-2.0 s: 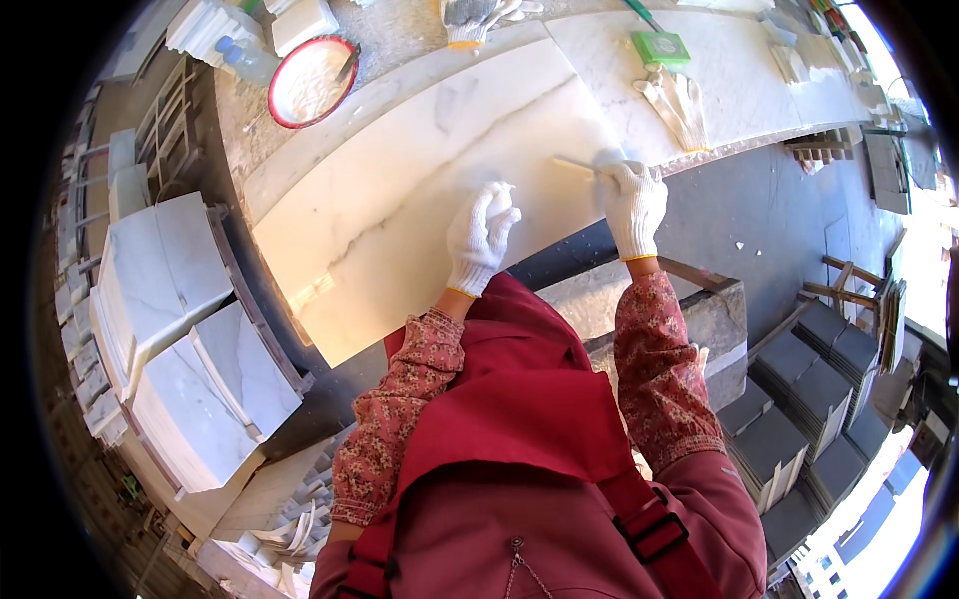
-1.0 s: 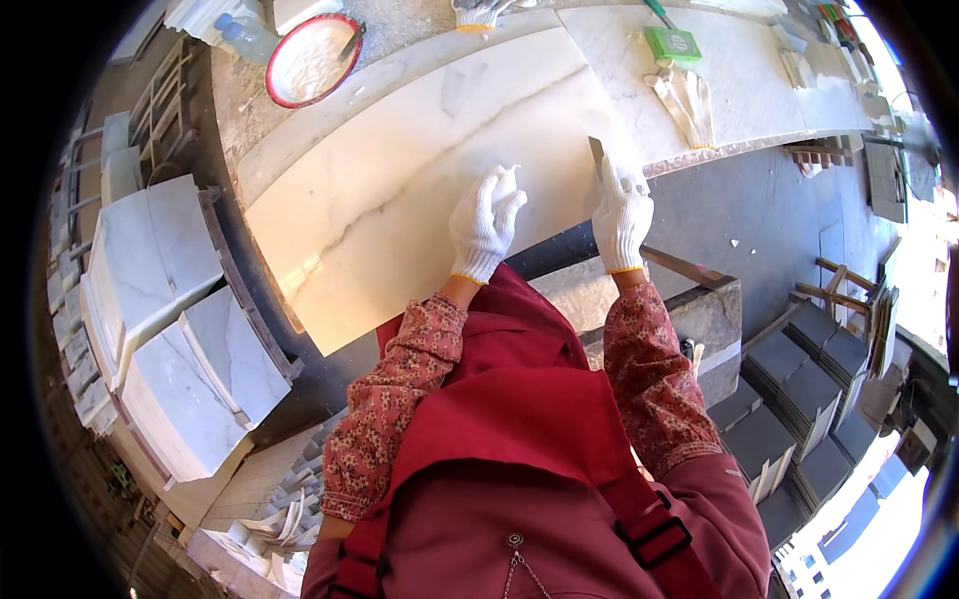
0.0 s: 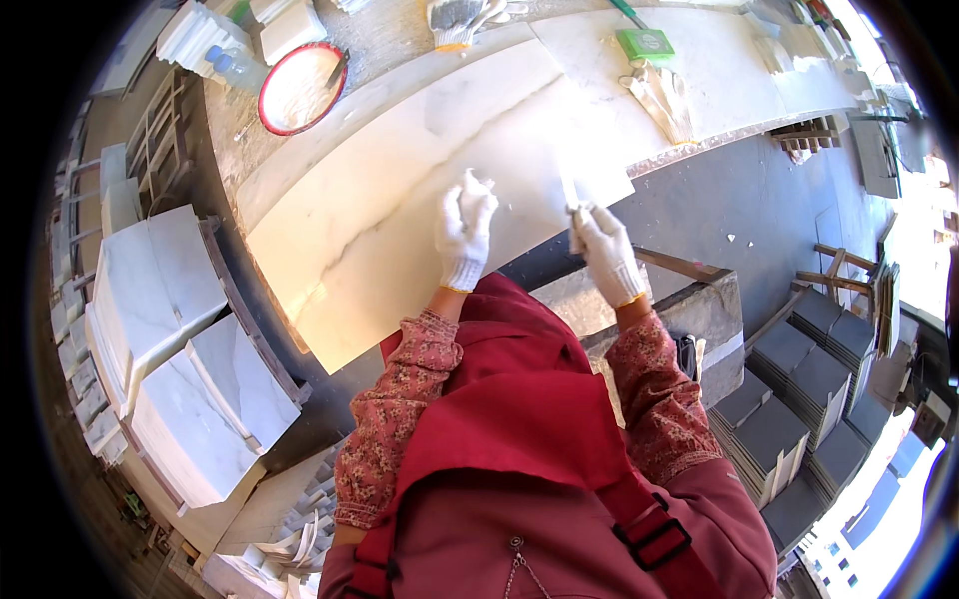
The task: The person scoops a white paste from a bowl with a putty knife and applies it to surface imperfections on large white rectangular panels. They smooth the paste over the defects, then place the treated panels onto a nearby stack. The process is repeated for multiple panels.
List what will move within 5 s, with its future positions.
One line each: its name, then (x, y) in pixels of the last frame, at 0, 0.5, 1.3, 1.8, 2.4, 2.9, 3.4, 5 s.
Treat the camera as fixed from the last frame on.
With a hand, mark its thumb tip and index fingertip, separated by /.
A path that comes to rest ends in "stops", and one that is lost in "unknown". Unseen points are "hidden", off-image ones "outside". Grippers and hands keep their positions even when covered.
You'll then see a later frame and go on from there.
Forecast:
flat metal scraper blade: (571, 195) (657, 151) (639, 279) (662, 246) (341, 120) (323, 96) stops
small white squeeze bottle with red label: (475, 189) (322, 265) (293, 316) (268, 289) (261, 105) (277, 100) stops
white work glove with gray-stained palm: (456, 19) (456, 19) (456, 19) (456, 19) (456, 19) (456, 19) (456, 19) (614, 122)
left hand: (486, 200)/(462, 183) (314, 259)/(311, 253) (288, 309)/(278, 302) (284, 278)/(270, 271) (271, 95)/(264, 95) (284, 96)/(265, 101) (469, 219)/(445, 176) (383, 221)/(349, 202)
right hand: (581, 211)/(566, 217) (647, 161)/(639, 157) (635, 294)/(626, 293) (656, 260)/(648, 257) (364, 133)/(364, 119) (376, 111)/(389, 83) (674, 114)/(678, 105) (607, 179)/(599, 153)

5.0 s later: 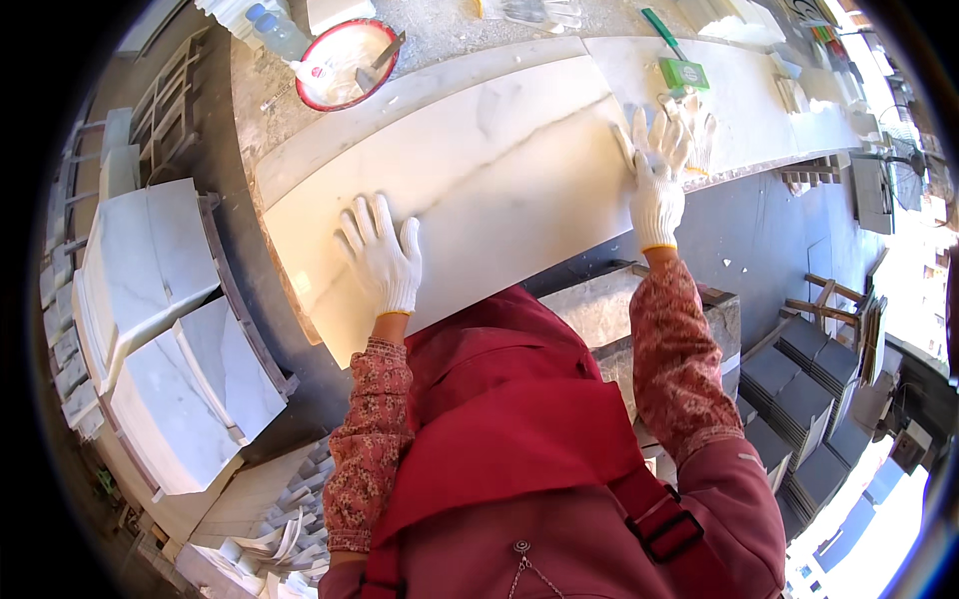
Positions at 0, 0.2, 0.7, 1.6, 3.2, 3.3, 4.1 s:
flat metal scraper blade: (366, 81) (366, 81) (366, 81) (366, 81) (479, 265) (486, 270) (624, 185)
white work glove with gray-stained palm: (649, 147) (613, 167) (469, 275) (596, 20) (566, 25) stops
left hand: (412, 219)/(378, 196) (410, 221)/(376, 199) (410, 219)/(377, 196) (416, 222)/(385, 199) (424, 220)/(442, 236) (413, 224)/(436, 241) (458, 260)/(435, 237)
right hand: (632, 198)/(627, 173) (615, 189)/(606, 161) (492, 310)/(479, 291) (626, 30)/(614, 22) (505, 286)/(503, 243) (513, 291)/(509, 254) (630, 205)/(630, 186)

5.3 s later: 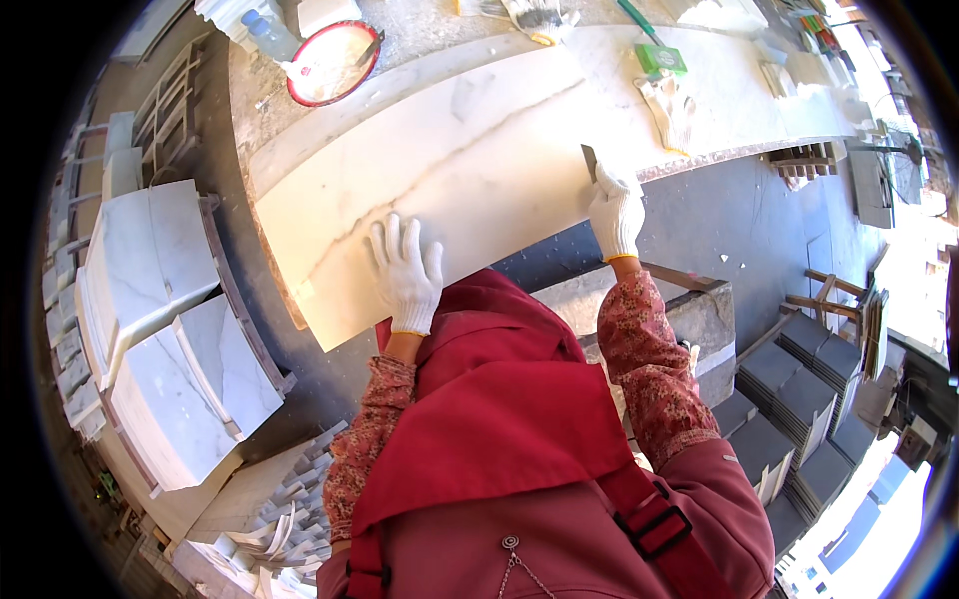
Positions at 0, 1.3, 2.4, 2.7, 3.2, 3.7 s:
flat metal scraper blade: (590, 163) (532, 221) (430, 102) (374, 63) (359, 70) (359, 70)
left hand: (435, 243)/(413, 221) (435, 243)/(414, 221) (424, 193)/(400, 161) (293, 193)/(267, 182) (287, 214)/(265, 202) (273, 222)/(261, 207)
right hand: (604, 183)/(599, 166) (554, 232)/(544, 210) (451, 114)/(446, 100) (385, 62)/(382, 53) (411, 201)/(398, 164) (356, 180)/(359, 138)

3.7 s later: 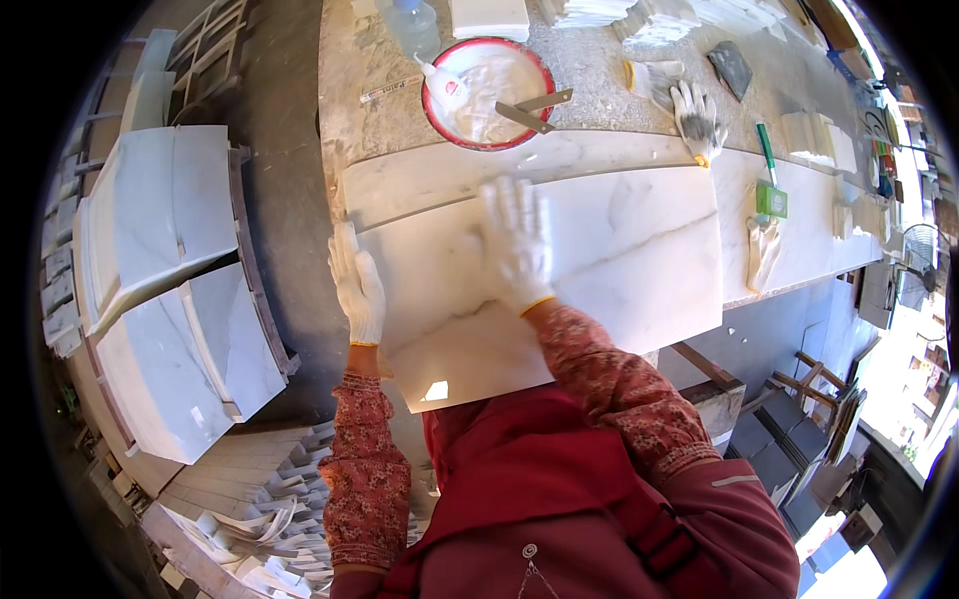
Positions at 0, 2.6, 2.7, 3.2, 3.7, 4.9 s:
flat metal scraper blade: (523, 117) (515, 111) (529, 113) (510, 127) (524, 132) (582, 207)
small white squeeze bottle with red label: (447, 85) (447, 85) (447, 85) (444, 84) (450, 84) (451, 215)
left hand: (363, 254)/(344, 226) (239, 63)/(271, 32) (318, 71)/(326, 52) (467, 87)/(437, 86) (463, 84)/(449, 86) (462, 218)/(455, 198)
right hand: (477, 238)/(491, 191) (537, 112)/(550, 112) (544, 115)/(556, 117) (537, 127)/(541, 126) (542, 137)/(545, 135) (600, 217)/(602, 213)

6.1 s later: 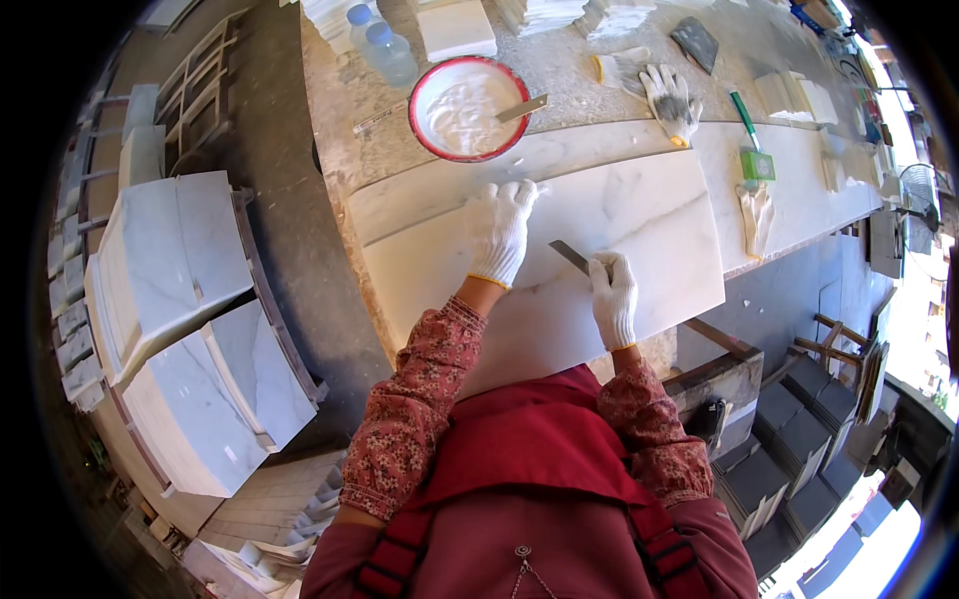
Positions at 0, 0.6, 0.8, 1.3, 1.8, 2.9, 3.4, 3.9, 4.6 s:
flat metal scraper blade: (572, 258) (572, 255) (570, 255) (539, 176) (500, 141) (538, 366) (544, 354) (529, 329) (568, 378)
small white squeeze bottle with red label: (521, 193) (522, 193) (522, 194) (437, 222) (373, 331) (410, 323) (415, 322) (475, 331) (491, 338)
left hand: (527, 205)/(533, 191) (528, 198)/(534, 194) (529, 197)/(534, 193) (449, 233)/(435, 211) (381, 327)/(369, 317) (422, 332)/(418, 304) (431, 336)/(424, 305) (482, 341)/(489, 325) (493, 343)/(501, 340)
right hand: (594, 262)/(596, 259) (592, 260)/(593, 258) (591, 259)/(593, 257) (563, 182)/(560, 180) (516, 134)/(518, 131) (553, 379)/(551, 377) (555, 368)/(560, 363) (542, 339)/(554, 338) (581, 391)/(578, 393)

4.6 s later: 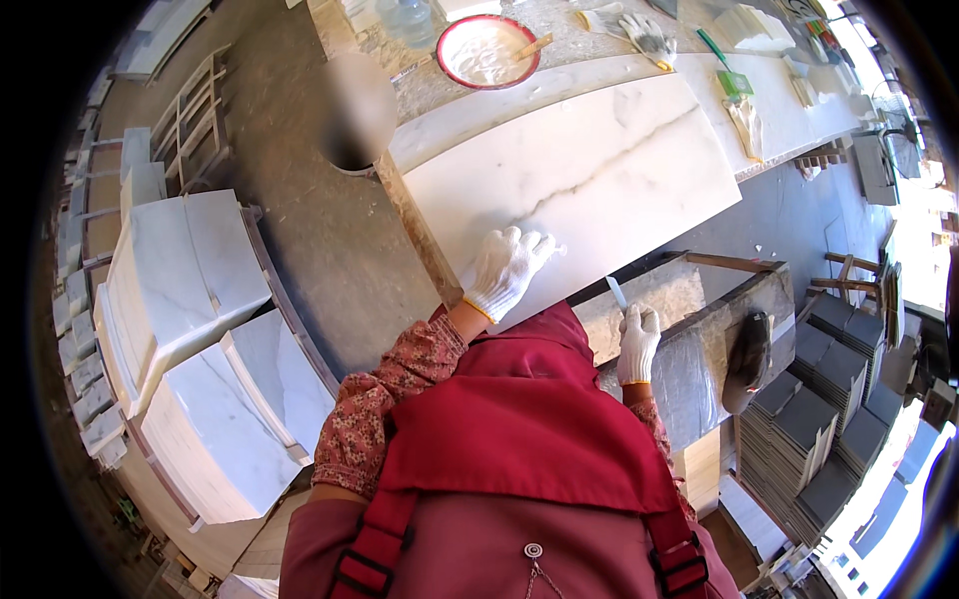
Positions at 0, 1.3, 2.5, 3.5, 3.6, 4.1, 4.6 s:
flat metal scraper blade: (617, 295) (626, 285) (578, 113) (561, 114) (554, 135) (556, 134) (555, 239)
small white squeeze bottle with red label: (539, 249) (470, 125) (451, 59) stops
left hand: (542, 253)/(549, 248) (484, 134)/(479, 115) (428, 143)/(389, 131) (441, 226)/(406, 217) (442, 226)/(405, 218) (442, 221)/(406, 214) (443, 217)/(406, 214)
right hand: (634, 305)/(631, 309) (636, 302)/(635, 294) (588, 117)/(584, 111) (580, 137)/(568, 114) (576, 148)/(562, 127) (576, 144)/(568, 122) (580, 250)/(563, 230)

